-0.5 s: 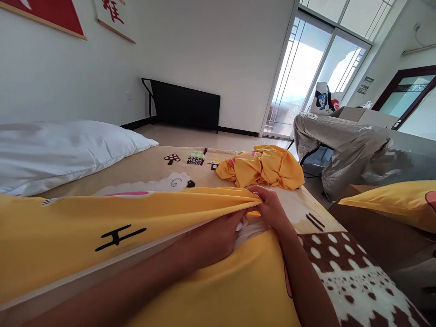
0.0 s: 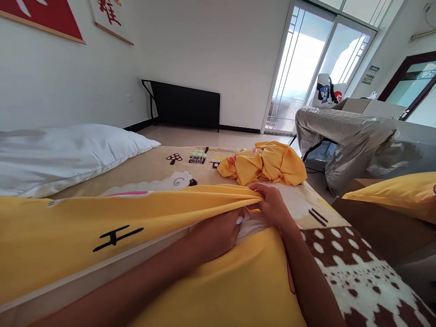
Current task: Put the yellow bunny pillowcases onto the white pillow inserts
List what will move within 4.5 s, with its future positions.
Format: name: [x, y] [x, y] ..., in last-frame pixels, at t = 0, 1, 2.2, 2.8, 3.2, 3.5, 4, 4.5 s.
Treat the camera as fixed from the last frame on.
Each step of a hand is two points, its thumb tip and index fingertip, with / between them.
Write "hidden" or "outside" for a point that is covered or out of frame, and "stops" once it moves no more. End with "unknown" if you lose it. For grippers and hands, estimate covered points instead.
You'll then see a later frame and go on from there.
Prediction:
yellow bunny pillowcase: [140, 233] [132, 236] [125, 239] [125, 241] [129, 240] [124, 240] [125, 238] [127, 237]
white pillow insert: [102, 276] [93, 281] [78, 285] [78, 290] [84, 285] [77, 289] [71, 289] [73, 286]
left hand: [238, 223]/[246, 219] [244, 226]/[259, 210] [243, 219]/[250, 210] [243, 218]/[250, 205] [243, 221]/[255, 207] [239, 214]/[245, 200] [245, 222]/[250, 228] [245, 217]/[252, 222]
right hand: [252, 205]/[243, 196] [258, 207]/[248, 201] [257, 207]/[245, 199] [251, 210]/[245, 201] stops

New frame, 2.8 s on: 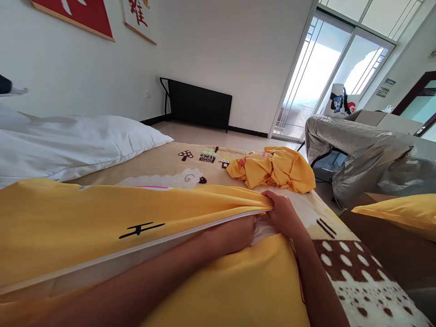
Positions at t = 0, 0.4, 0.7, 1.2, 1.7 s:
left hand: [257, 219]/[262, 208] [256, 222]/[268, 210] [253, 215]/[258, 202] [260, 223]/[263, 230] [260, 219]/[265, 224]

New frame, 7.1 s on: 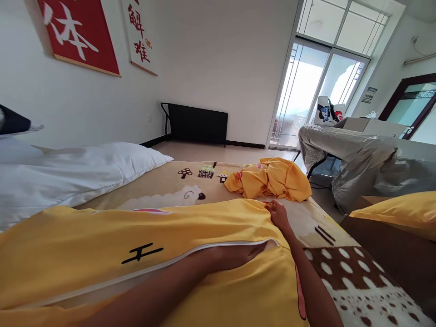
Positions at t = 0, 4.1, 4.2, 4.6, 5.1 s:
yellow bunny pillowcase: [157, 250] outside [19, 264] [25, 280] [63, 283]
right hand: [264, 206]/[268, 207] [303, 126]/[296, 141] [302, 124]/[294, 144] [318, 132]/[303, 147] [302, 174]/[295, 180]

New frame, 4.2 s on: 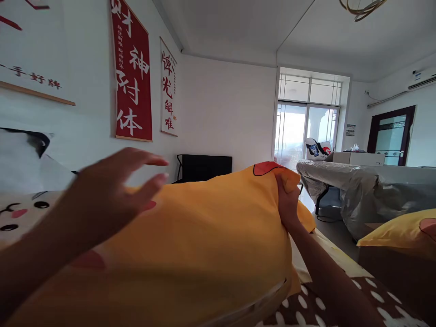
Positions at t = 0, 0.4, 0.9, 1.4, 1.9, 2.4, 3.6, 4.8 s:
yellow bunny pillowcase: [163, 250] [162, 260] [183, 255] [204, 243] [217, 235] [213, 238] [211, 242] [200, 241]
right hand: [275, 177]/[276, 185] [288, 178]/[285, 185] [285, 202]/[285, 207] [294, 211]/[287, 216] [295, 213]/[289, 223] [292, 216]/[284, 222] [282, 230]/[279, 224] [267, 242]/[262, 239]

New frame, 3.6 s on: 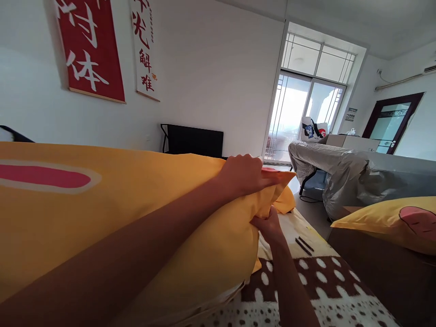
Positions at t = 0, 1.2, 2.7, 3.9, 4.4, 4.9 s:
yellow bunny pillowcase: [136, 232] [133, 226] [121, 234] [116, 243] [112, 222] [87, 186]
white pillow insert: hidden [142, 281] [117, 303] hidden [93, 250] [60, 250]
right hand: [247, 217]/[247, 209] [227, 228]/[226, 223] [238, 240]/[238, 239] [236, 247]/[234, 242] [228, 249]/[233, 260] [227, 228]/[223, 238]

